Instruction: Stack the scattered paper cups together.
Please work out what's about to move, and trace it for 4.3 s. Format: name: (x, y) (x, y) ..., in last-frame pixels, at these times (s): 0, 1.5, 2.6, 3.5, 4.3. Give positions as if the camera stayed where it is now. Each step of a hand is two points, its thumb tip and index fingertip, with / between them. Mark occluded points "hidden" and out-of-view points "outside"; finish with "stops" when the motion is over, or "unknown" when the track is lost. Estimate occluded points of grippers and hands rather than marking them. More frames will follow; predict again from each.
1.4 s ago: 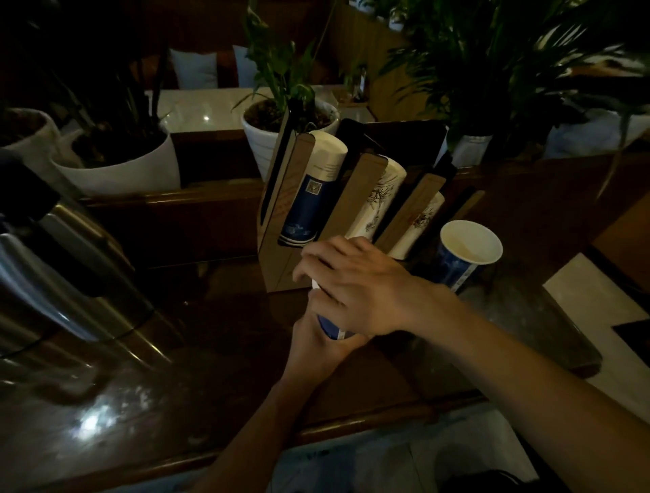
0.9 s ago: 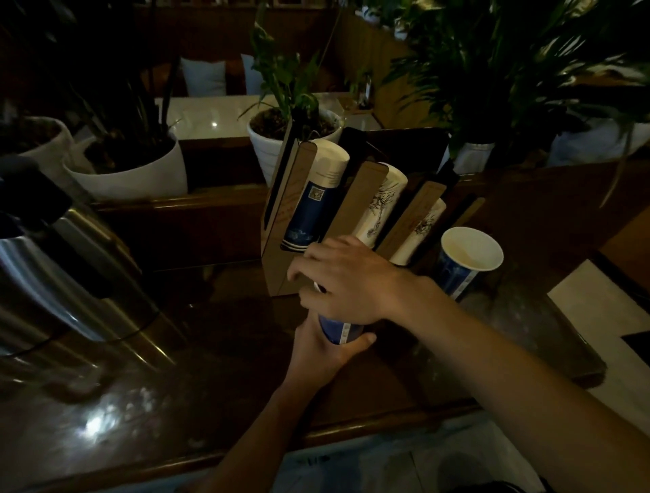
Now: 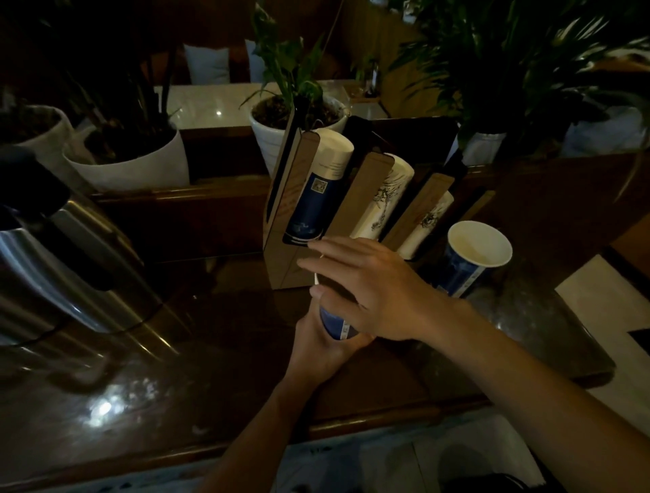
stack of blue paper cups: (335, 321) (332, 321) (405, 294) stops
single blue paper cup: (470, 259) (470, 259) (470, 259) (463, 271) (503, 227)
left hand: (375, 328)/(342, 288) (372, 326)/(343, 285) (428, 340)/(393, 279) (438, 342)/(404, 284) (433, 341)/(398, 284)
right hand: (317, 285)/(304, 258) (307, 283)/(309, 281) (480, 217)/(475, 198) (443, 257)/(454, 214) (486, 172)/(497, 153)

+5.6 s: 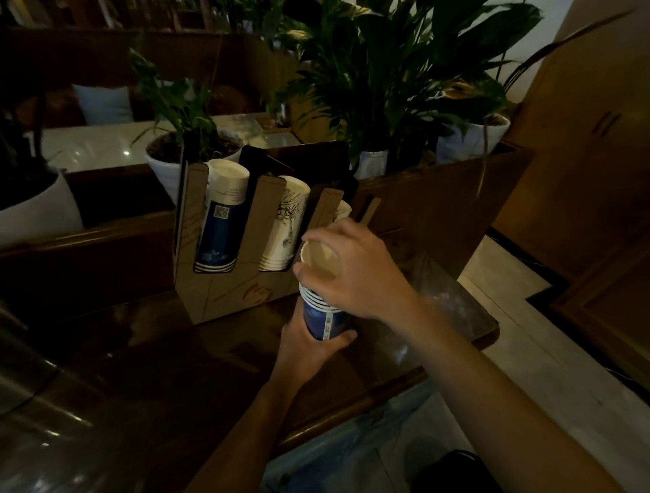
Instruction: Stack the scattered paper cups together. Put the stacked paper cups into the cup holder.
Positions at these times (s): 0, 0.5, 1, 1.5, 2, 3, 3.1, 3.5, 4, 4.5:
stack of blue paper cups: (325, 313) (321, 317) (322, 315) (324, 314) (320, 311) (327, 314) (328, 314) (329, 310) (307, 298) (249, 319)
single blue paper cup: (322, 270) (319, 283) hidden hidden hidden hidden hidden hidden hidden hidden
left hand: (357, 336)/(321, 293) (355, 335)/(319, 293) (356, 332)/(318, 293) (357, 329)/(318, 295) (354, 330)/(316, 296) (360, 326)/(325, 290) (361, 324)/(325, 289) (361, 325)/(316, 288) (321, 337)/(277, 289) (219, 332)/(195, 305)
right hand: (297, 265)/(305, 234) (295, 286)/(301, 248) (311, 280)/(289, 262) (321, 286)/(297, 265) (315, 279)/(291, 266) (289, 272)/(300, 273) (290, 274)/(299, 272) (296, 271)/(291, 267) (314, 280)/(306, 243) (281, 306)/(277, 283)

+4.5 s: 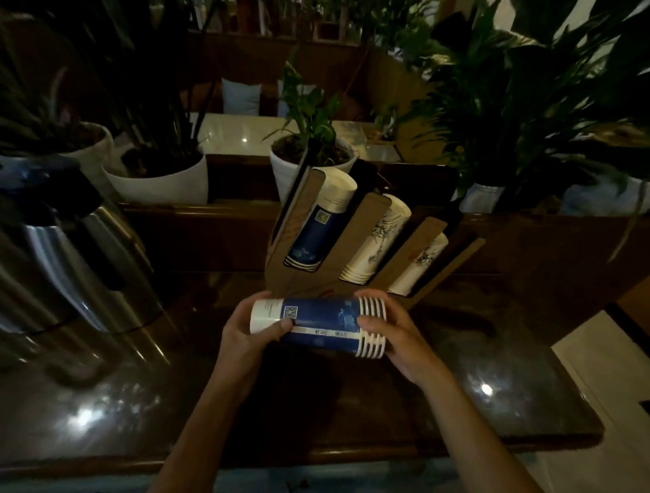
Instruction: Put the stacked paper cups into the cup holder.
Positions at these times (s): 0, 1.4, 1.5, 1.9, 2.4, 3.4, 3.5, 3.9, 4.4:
stack of blue paper cups: (320, 323) (353, 285) (359, 284) (413, 205) (415, 106) (343, 182) (337, 190) (323, 212) (323, 214)
left hand: (291, 327)/(277, 294) (348, 321)/(333, 273) (354, 318)/(338, 272) (331, 337)/(322, 309) (322, 348)/(310, 312) stops
right hand: (354, 321)/(353, 297) (381, 258)/(383, 231) (390, 255)/(388, 232) (464, 177)/(450, 164) (456, 67)/(454, 62) (353, 150)/(366, 113) (346, 163)/(356, 124) (330, 189)/(336, 149) (327, 151)/(336, 130)

